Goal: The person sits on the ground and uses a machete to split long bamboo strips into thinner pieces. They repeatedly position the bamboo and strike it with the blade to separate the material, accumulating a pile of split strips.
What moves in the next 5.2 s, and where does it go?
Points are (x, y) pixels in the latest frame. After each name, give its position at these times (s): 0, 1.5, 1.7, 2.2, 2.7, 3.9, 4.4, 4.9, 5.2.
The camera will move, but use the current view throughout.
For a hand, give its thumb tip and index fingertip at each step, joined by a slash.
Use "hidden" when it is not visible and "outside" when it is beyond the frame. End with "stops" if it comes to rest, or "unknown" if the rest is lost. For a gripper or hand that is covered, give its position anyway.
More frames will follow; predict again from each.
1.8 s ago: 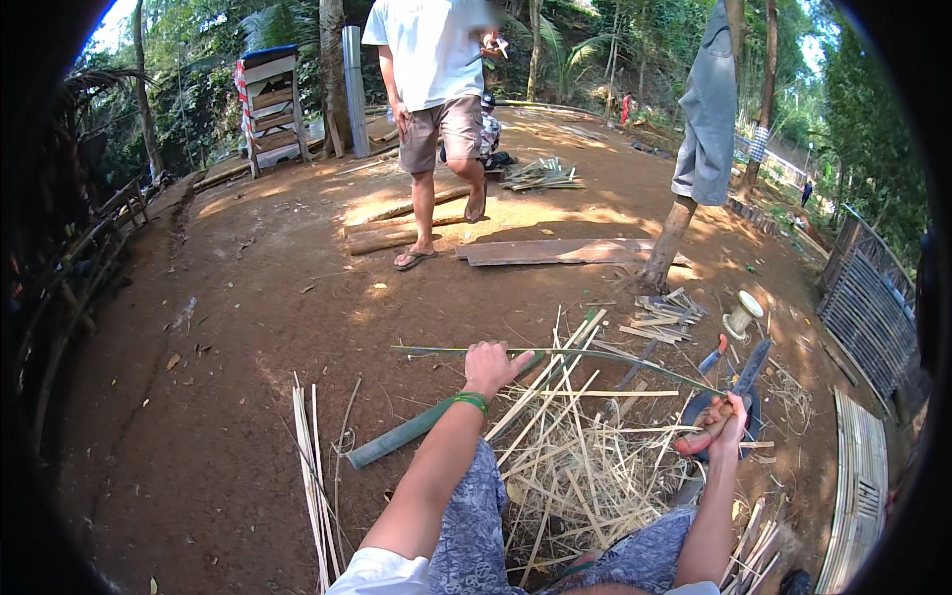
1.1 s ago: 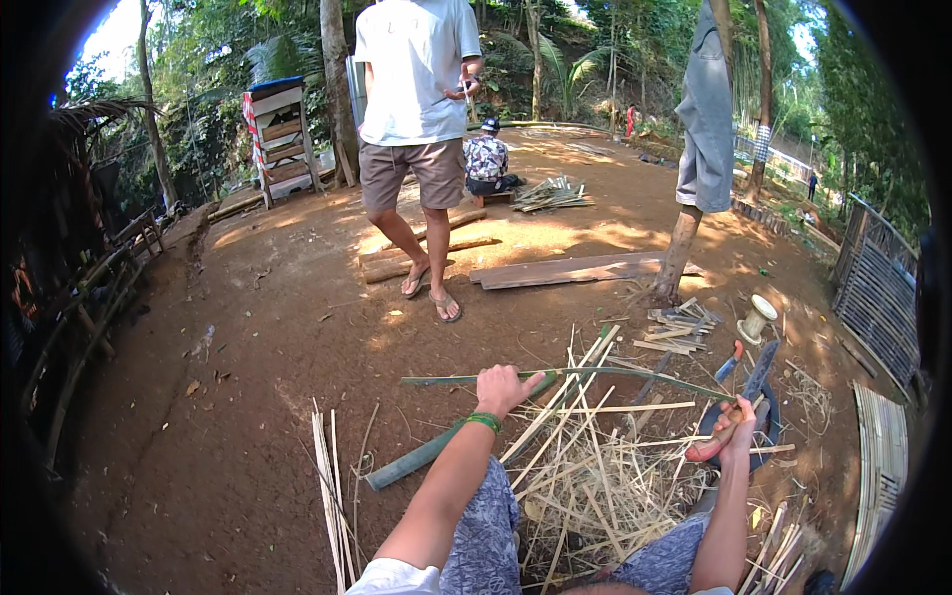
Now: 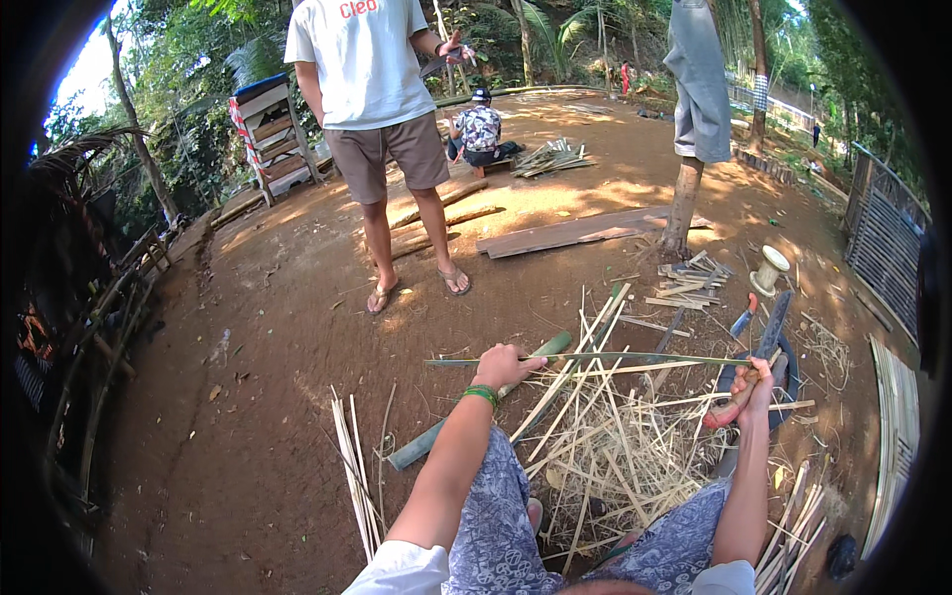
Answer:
long thin bamboo strip, green on one side: (588, 356) (600, 372) (598, 380) (598, 378) (577, 391) (607, 479) (627, 471) (621, 474) (636, 475)
left hand: (545, 363)/(520, 364) (543, 370)/(520, 370) (546, 381)/(522, 377) (552, 381)/(527, 376) (525, 396)/(498, 392) (582, 498)/(585, 474) (622, 479)/(627, 486) (614, 482)/(624, 483) (621, 492)/(633, 488)
right hand: (755, 357)/(749, 359) (753, 360)/(746, 360) (753, 361)/(747, 361) (759, 360)/(752, 361) (756, 362)/(751, 363) (732, 356)/(728, 357) stops

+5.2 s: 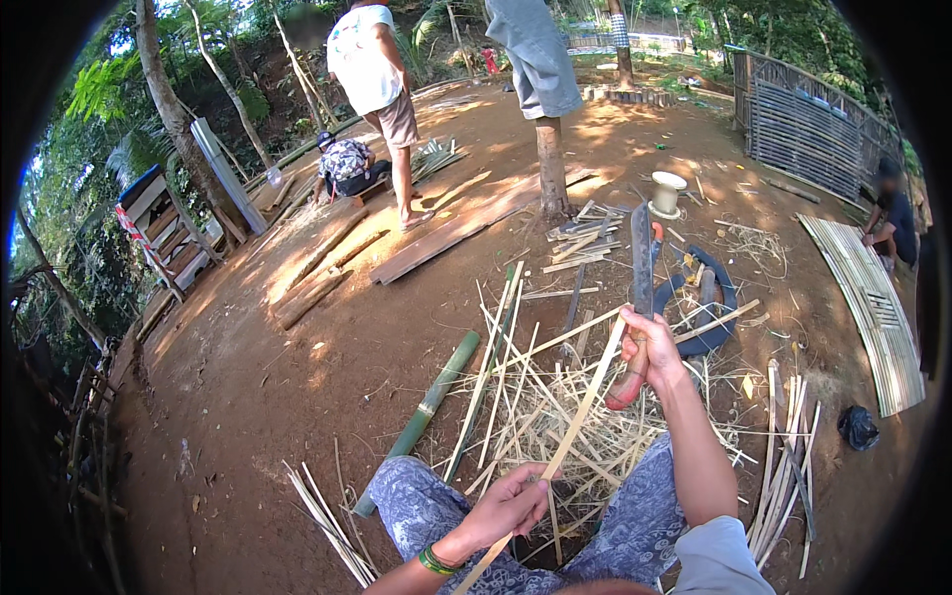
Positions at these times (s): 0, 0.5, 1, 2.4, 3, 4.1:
machete with reddish handle: (643, 295) (660, 283) (651, 278) (568, 292) (599, 280) (493, 390)
long thin bamboo strip, green on one side: (556, 461) (571, 454) (556, 454) (490, 420) (474, 420) (501, 429)
left hand: (543, 483)/(559, 475) (554, 483)/(569, 469) (549, 476)/(555, 457) (490, 396)/(504, 377) (471, 399)/(486, 384) (502, 396)/(515, 378)
right hand: (625, 311)/(623, 311) (635, 308)/(634, 308) (621, 322)/(625, 311) (587, 340)/(592, 320) (603, 325)/(599, 316) (531, 411)/(537, 367)

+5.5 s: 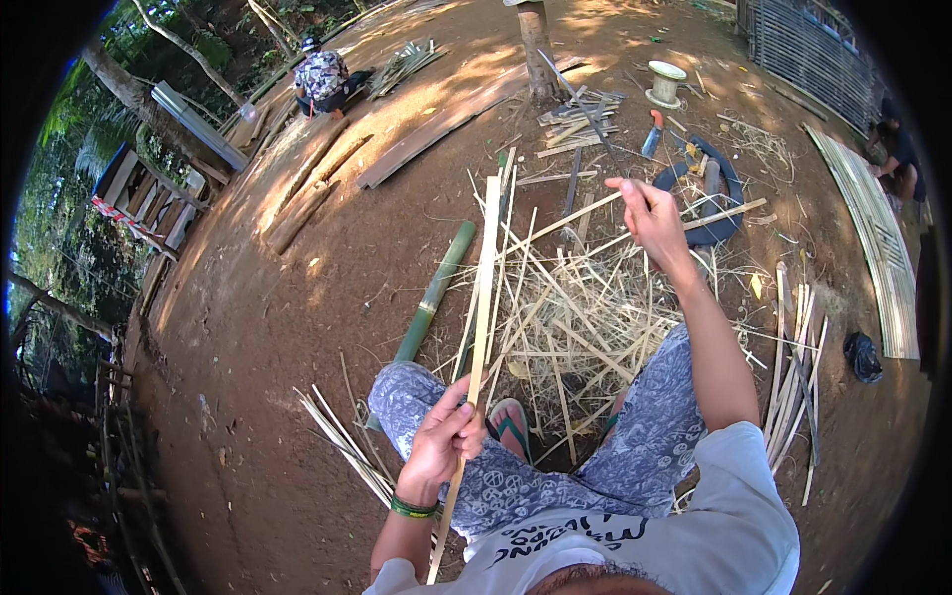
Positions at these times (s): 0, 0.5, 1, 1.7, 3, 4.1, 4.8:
machete with reddish handle: (601, 137) (578, 160) (484, 286) (500, 247) (506, 212) (499, 287) (523, 257)
long thin bamboo strip, green on one side: (476, 378) (522, 376) (504, 342) (493, 378) (507, 344) (542, 314) (542, 342)
left hand: (470, 405)/(482, 376) (517, 367)/(531, 356) (502, 293)/(505, 259) (490, 361)/(498, 324) (515, 314)/(508, 273) (535, 314)/(553, 304) (534, 363)/(537, 323)
right hand: (618, 185)/(609, 189) (565, 227)/(565, 233) (528, 309)/(534, 262) (562, 255)/(565, 230) (552, 264)/(539, 253) (549, 304)/(555, 247) (581, 280)/(584, 235)

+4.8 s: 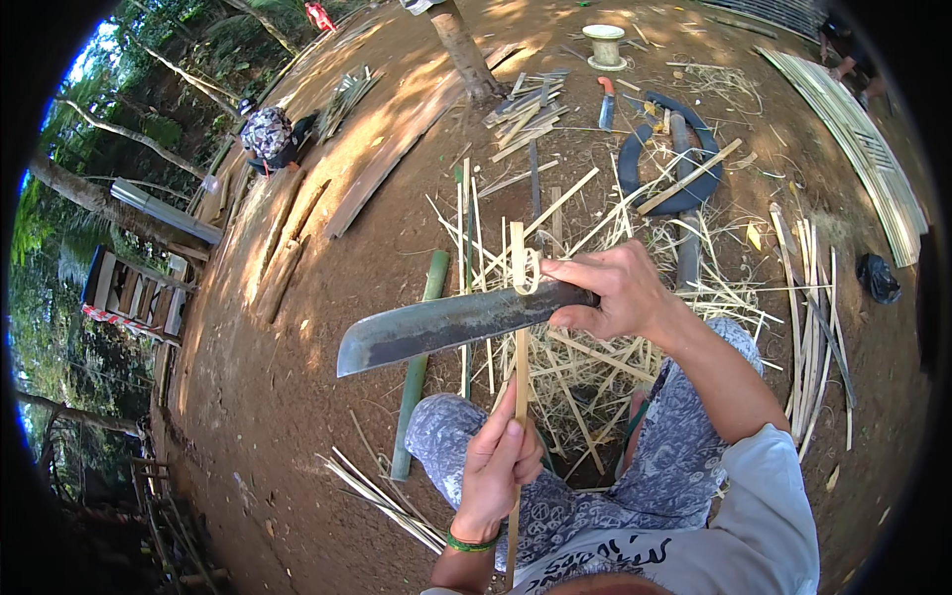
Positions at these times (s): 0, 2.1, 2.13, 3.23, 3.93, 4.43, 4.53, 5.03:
machete with reddish handle: (476, 315) (469, 312) (471, 313) (484, 213) (461, 230) (496, 179) (508, 169) (664, 126)
long thin bamboo strip, green on one side: (521, 399) (491, 425) (490, 426) (520, 423) (517, 426) (504, 430) (502, 433) (496, 435)
left hand: (516, 424)/(512, 378) (485, 453)/(483, 413) (486, 453)/(483, 413) (513, 428)/(529, 395) (512, 432)/(511, 393) (502, 443)/(503, 404) (499, 447)/(502, 408) (494, 460)/(489, 424)
right hand: (547, 326)/(542, 267) (538, 322)/(540, 280) (539, 321)/(541, 280) (516, 311)/(516, 298) (531, 278)/(545, 262) (530, 271)/(545, 263) (532, 272)/(546, 268) (622, 158)/(641, 138)

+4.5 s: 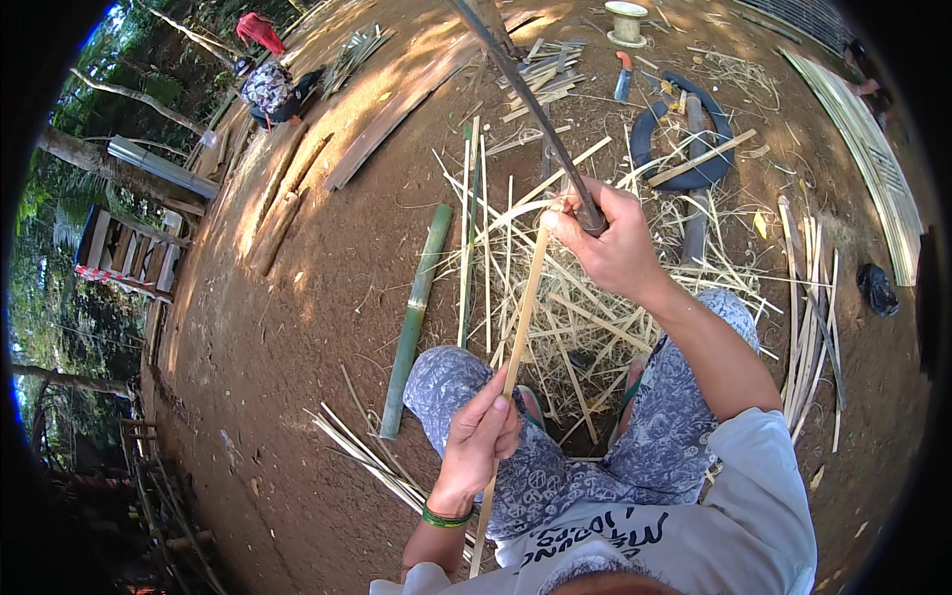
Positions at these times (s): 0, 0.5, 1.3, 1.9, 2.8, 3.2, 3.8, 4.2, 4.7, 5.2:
machete with reddish handle: (535, 113) (691, 95) (450, 254) (453, 247) (465, 231) (485, 204) (454, 275) (479, 223) (501, 164) (519, 144)
long thin bamboo strip, green on one side: (509, 387) (498, 391) (491, 361) (508, 330) (504, 371) (503, 381) (514, 369) (523, 358) (533, 372) (530, 375)
left hand: (503, 403)/(507, 362) (495, 417)/(491, 379) (485, 312)/(476, 265) (497, 322)/(502, 274) (493, 380)/(501, 336) (488, 393)/(496, 350) (504, 305)/(517, 300) (517, 309)/(523, 264) (528, 346)/(533, 290) (528, 327)/(530, 281)
right hand: (552, 218)/(566, 216) (649, 119)/(666, 104) (517, 290)/(512, 219) (527, 287)/(529, 196) (543, 267)/(540, 189) (566, 254)/(557, 175) (530, 300)/(523, 209) (553, 265)/(552, 171) (569, 222)/(564, 148) (556, 236)/(554, 211)

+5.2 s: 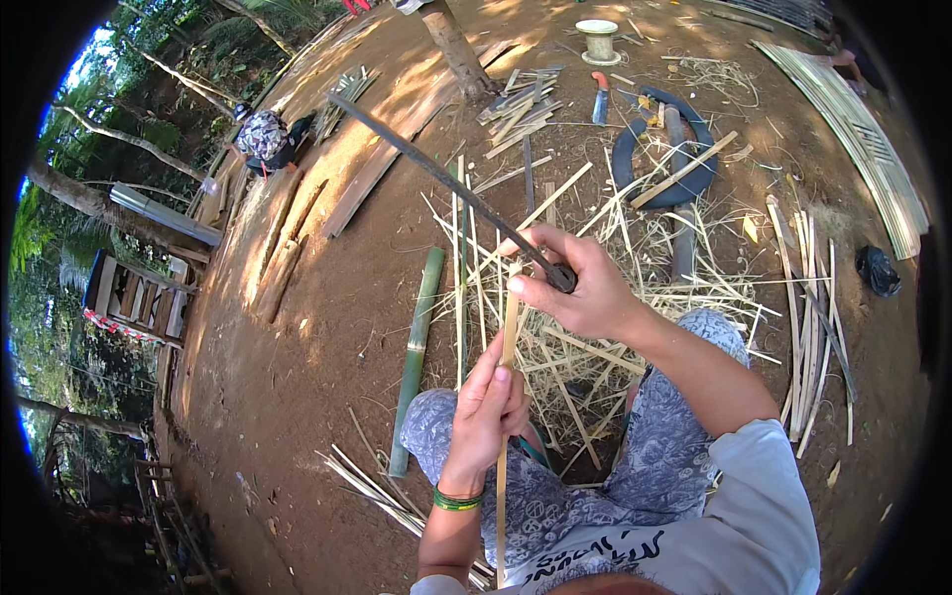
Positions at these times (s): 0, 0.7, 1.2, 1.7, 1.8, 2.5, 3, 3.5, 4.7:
machete with reddish handle: (473, 199) (484, 187) (462, 242) (455, 303) (451, 301) (506, 173) (544, 141) (442, 201) (502, 149)
long thin bamboo strip, green on one side: (504, 416) (503, 411) (492, 406) (495, 395) (492, 400) (490, 427) (420, 428) (283, 357) (511, 309)
left hand: (501, 371)/(503, 326) (501, 362)/(504, 323) (460, 316)/(470, 278) (473, 313)/(486, 294) (473, 317)/(488, 312) (483, 369)/(489, 323) (400, 362)/(417, 325) (196, 519)/(184, 460) (555, 482)/(546, 460)
right hand: (515, 285)/(515, 259) (537, 246)/(551, 241) (517, 291)/(522, 229) (505, 322)/(506, 239) (504, 323)/(504, 239) (530, 253)/(538, 237) (541, 228)/(550, 244) (451, 269)/(448, 276) (478, 202)/(475, 193)

